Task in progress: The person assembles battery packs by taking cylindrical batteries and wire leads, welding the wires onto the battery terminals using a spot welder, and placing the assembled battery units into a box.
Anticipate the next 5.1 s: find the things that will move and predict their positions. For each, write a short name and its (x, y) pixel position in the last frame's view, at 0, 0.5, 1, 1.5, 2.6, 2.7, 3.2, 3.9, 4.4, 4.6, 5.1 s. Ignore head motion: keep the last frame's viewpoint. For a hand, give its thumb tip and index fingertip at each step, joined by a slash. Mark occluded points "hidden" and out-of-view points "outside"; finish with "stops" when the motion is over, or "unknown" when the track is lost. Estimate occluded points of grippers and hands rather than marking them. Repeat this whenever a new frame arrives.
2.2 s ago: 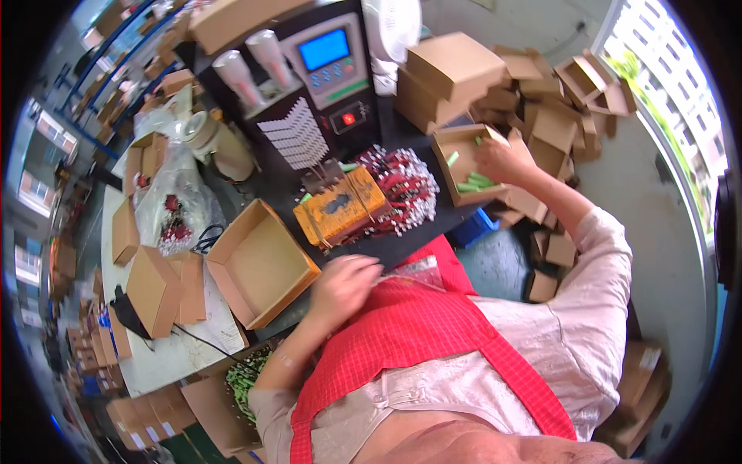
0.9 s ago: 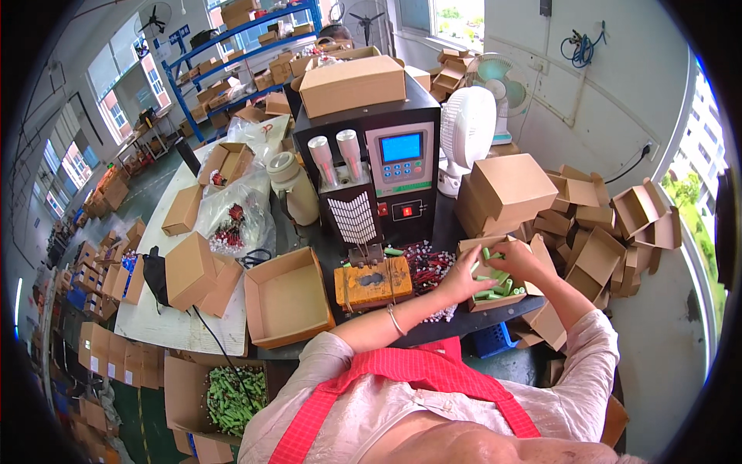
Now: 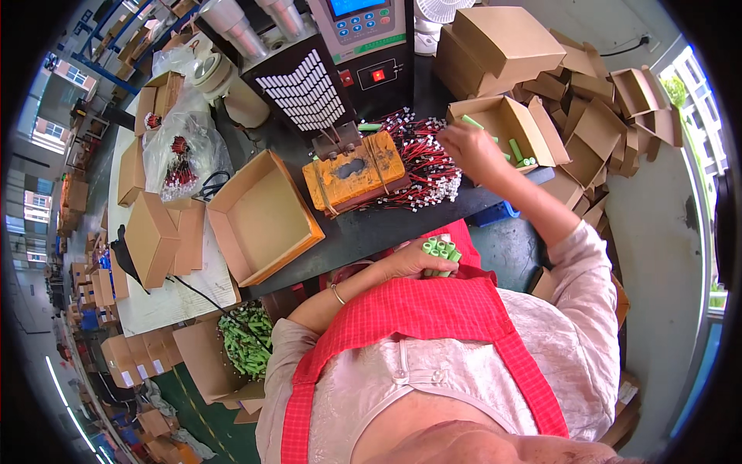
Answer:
bunch of green batteries: (441, 251) (425, 248) (364, 206) (340, 185) (325, 200) (320, 196) (335, 181) (340, 176) (271, 201) (315, 188) (336, 180)
green cylindrical battery: hidden hidden hidden hidden hidden hidden hidden hidden (281, 178) (267, 235) (267, 235)
red and black wire lead: hidden (443, 127) (404, 225) (370, 167) (354, 203) (360, 201) (359, 175) (360, 159) (258, 209) (258, 221) (258, 221)
left hand: (450, 268)/(457, 257) (437, 258)/(444, 250) (378, 204)/(379, 186) (356, 184)/(348, 171) (334, 189)/(335, 179) (328, 186)/(330, 176) (351, 181)/(341, 166) (350, 172)/(341, 162) (288, 183)/(277, 178) (336, 178)/(324, 171) (352, 174)/(339, 166)
right hand: (440, 153)/(441, 151) (451, 127)/(454, 128) (426, 229)/(421, 227) (381, 173)/(383, 182) (374, 206)/(360, 193) (384, 201)/(376, 190) (374, 188)/(372, 178) (370, 161)/(371, 167) (436, 114)/(424, 111) (434, 113)/(429, 111) (428, 159)/(430, 157)

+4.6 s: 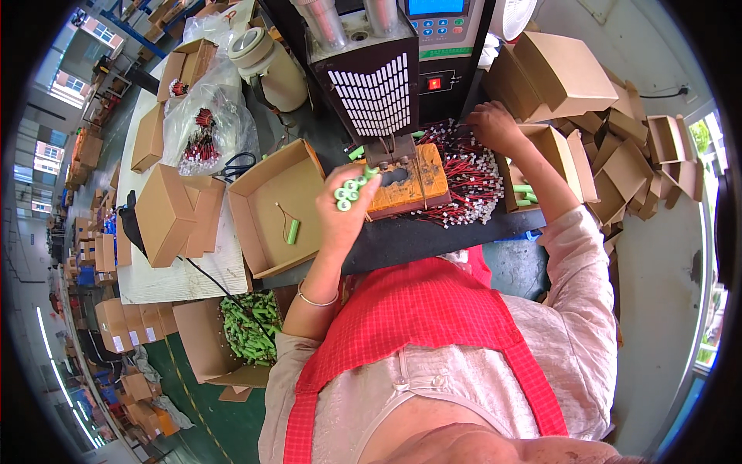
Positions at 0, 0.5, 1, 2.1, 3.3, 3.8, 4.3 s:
bunch of green batteries: (350, 191) (374, 186) (380, 185) (373, 214) (356, 192) (329, 210) (305, 207)
shallow cardboard box with orange edge: (281, 209) (281, 209) (281, 209) (281, 209) (281, 209) (301, 201) (302, 200)
green cylindrical battery: hidden (389, 173) (391, 172) (387, 206) (370, 178) (300, 205) (303, 205)
red and black wire lead: hidden (459, 176) (426, 176) (421, 217) (395, 173) (310, 196) (318, 188)
left hand: (375, 184)/(363, 174) (391, 183)/(379, 172) (395, 182)/(383, 171) (382, 208)/(388, 193) (375, 183)/(365, 172) (345, 218)/(343, 209) (333, 205)/(328, 192)
right hand: (477, 128)/(471, 125) (471, 181)/(473, 179) (446, 189)/(447, 183) (450, 228)/(442, 216) (412, 185)/(413, 168) (469, 132)/(462, 124) (481, 141)/(485, 139)

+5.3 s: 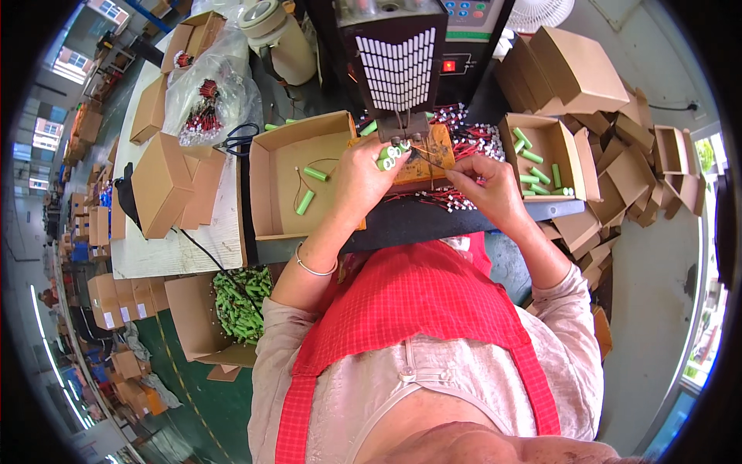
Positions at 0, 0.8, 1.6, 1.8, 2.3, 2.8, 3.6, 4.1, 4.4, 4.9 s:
bunch of green batteries: (391, 155) (382, 158) (385, 160) (361, 158) (293, 177) (356, 181) (380, 167) (389, 156) (390, 157) (365, 163)
green cylindrical battery: (402, 147) (399, 151) (396, 149) (371, 150) (311, 152) stops
green cylindrical battery: hidden hidden hidden hidden hidden (377, 181) (395, 157) (400, 151) (400, 150) (393, 162)
red and black wire lead: (430, 160) (423, 164) (410, 155) (405, 150) (303, 133) stops
red and black wire lead: hidden hidden hidden hidden hidden (512, 148) (477, 175) (426, 162) (426, 163) (422, 173)
left hand: (407, 157)/(396, 148) (402, 162)/(390, 150) (400, 158)/(390, 148) (383, 153)/(371, 145) (300, 170)/(305, 157) (379, 187)/(381, 170) (402, 168)/(395, 152) (406, 159)/(392, 148) (407, 160)/(395, 148) (393, 173)/(392, 159)
right hand: (453, 175)/(455, 172) (437, 174)/(440, 169) (424, 165)/(425, 161) (446, 157)/(448, 147) (485, 144)/(471, 135) (506, 148)/(504, 141) (490, 177)/(489, 178) (449, 181)/(449, 183) (445, 178)/(446, 180) (435, 187)/(435, 184)

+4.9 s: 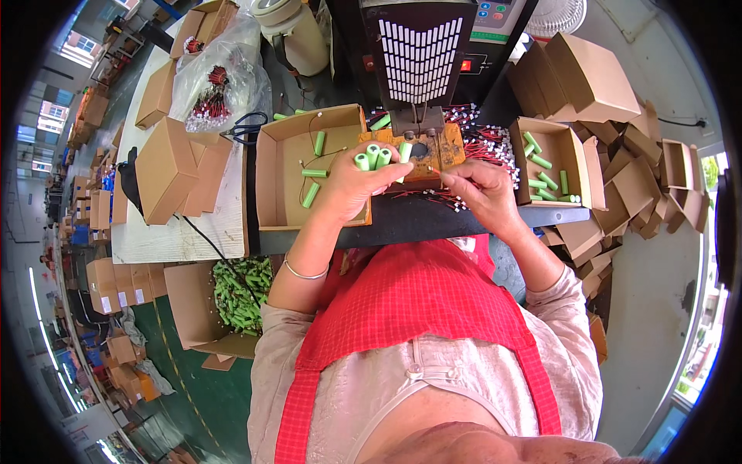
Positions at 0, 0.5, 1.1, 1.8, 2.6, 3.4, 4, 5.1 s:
bunch of green batteries: (374, 158) (397, 158) (373, 154) (319, 172) (404, 173) (400, 184) (401, 152) (397, 154)
green cylindrical battery: (403, 158) (410, 148) (385, 145) (321, 193) stops
green cylindrical battery: hidden hidden hidden hidden (419, 165) (414, 179) (412, 146) (410, 147)
red and black wire lead: (432, 171) (425, 150) (417, 150) (302, 199) stops
red and black wire lead: hidden hidden hidden (487, 145) (477, 185) (439, 193) (427, 145) (423, 152)
left hand: (402, 169)/(401, 154) (410, 157)/(404, 143) (390, 153)/(385, 141) (337, 172)/(334, 159) (432, 177)/(428, 155) (426, 189)/(426, 171) (415, 155)/(411, 141) (411, 158)/(405, 145)
right hand: (444, 185)/(444, 182) (435, 158)/(435, 162) (447, 154)/(441, 150) (490, 154)/(486, 148) (487, 198)/(490, 194) (449, 201)/(447, 196) (435, 148)/(434, 154) (433, 155)/(431, 160)

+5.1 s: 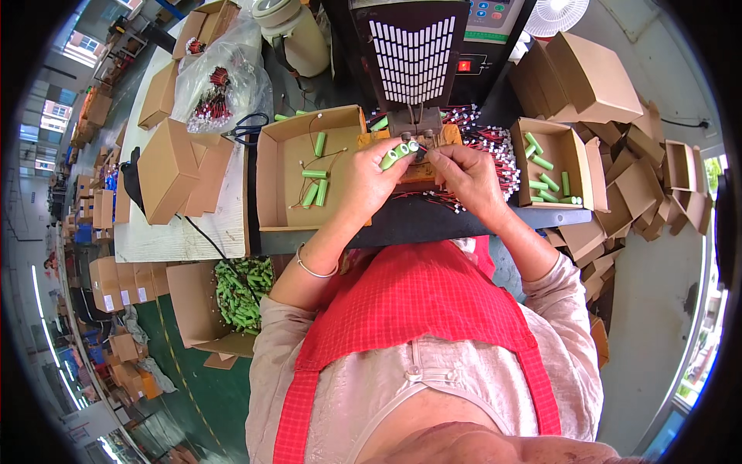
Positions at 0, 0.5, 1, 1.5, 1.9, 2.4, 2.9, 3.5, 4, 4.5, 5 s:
bunch of green batteries: (397, 154) (374, 148) (296, 182) (379, 150) (405, 150) (406, 149) (395, 159) (393, 149) hidden hidden hidden
green cylindrical battery: (410, 147) (384, 143) (302, 142) stops
green cylindrical battery: hidden hidden hidden hidden (414, 144) (416, 145) (410, 163) (398, 145) (336, 156) (285, 167) (285, 167)
green cylindrical battery: hidden hidden hidden hidden hidden hidden (386, 159) (384, 153) (295, 156) (364, 165) (389, 174)
red and black wire lead: (423, 152) (417, 149) (310, 123) (310, 123) (310, 123) (310, 123) (310, 123) hidden hidden hidden hidden
red and black wire lead: hidden hidden (449, 115) (474, 165) (440, 164) (439, 158) (434, 161) (415, 148) (336, 155) (266, 165) (266, 165)
red and black wire lead: hidden hidden hidden hidden hidden hidden hidden hidden (477, 188) (499, 178) (511, 184)
left hand: (411, 158)/(405, 145) (390, 151)/(388, 141) (311, 184)/(306, 169) (396, 158)/(388, 144) (419, 154)/(411, 145) (419, 155)/(411, 144) (408, 169)/(412, 153) (406, 153)/(400, 146) (309, 155)/(304, 142) (381, 176)/(381, 155) (404, 183)/(404, 165)
right hand: (433, 155)/(431, 161) (446, 145)/(439, 148) (459, 126)/(450, 124) (486, 169)/(486, 171) (463, 182)/(466, 181) (460, 173)/(462, 171) (451, 171)/(449, 172) (430, 155)/(431, 156) (485, 192)/(491, 190) (506, 180)/(509, 178) (519, 186)/(521, 181)

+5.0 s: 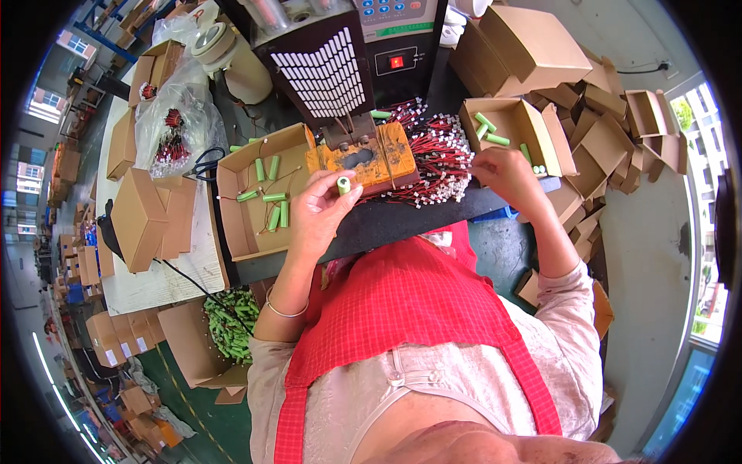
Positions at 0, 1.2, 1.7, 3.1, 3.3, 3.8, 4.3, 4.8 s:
green cylindrical battery: (343, 186) (363, 155) (362, 156) (272, 176) (246, 199) stops
red and black wire lead: (467, 171) (385, 153) (389, 160) (266, 197) (229, 200) stops
handful of green batteries: hidden hidden hidden hidden hidden (466, 187) (456, 185) (463, 166)
left hand: (356, 192)/(354, 174) (364, 166)/(356, 151) (364, 166)/(357, 156) (282, 179)/(271, 167) (377, 205)/(381, 199) (474, 206)/(482, 198) (467, 182)/(469, 185) (463, 160)/(469, 152)
right hand: (476, 171)/(477, 166) (387, 156)/(389, 162) (394, 159)/(391, 160) (492, 119)/(493, 115) (488, 127)/(490, 122) (493, 152)/(486, 142) (475, 143)/(472, 137) (477, 121)/(483, 124)

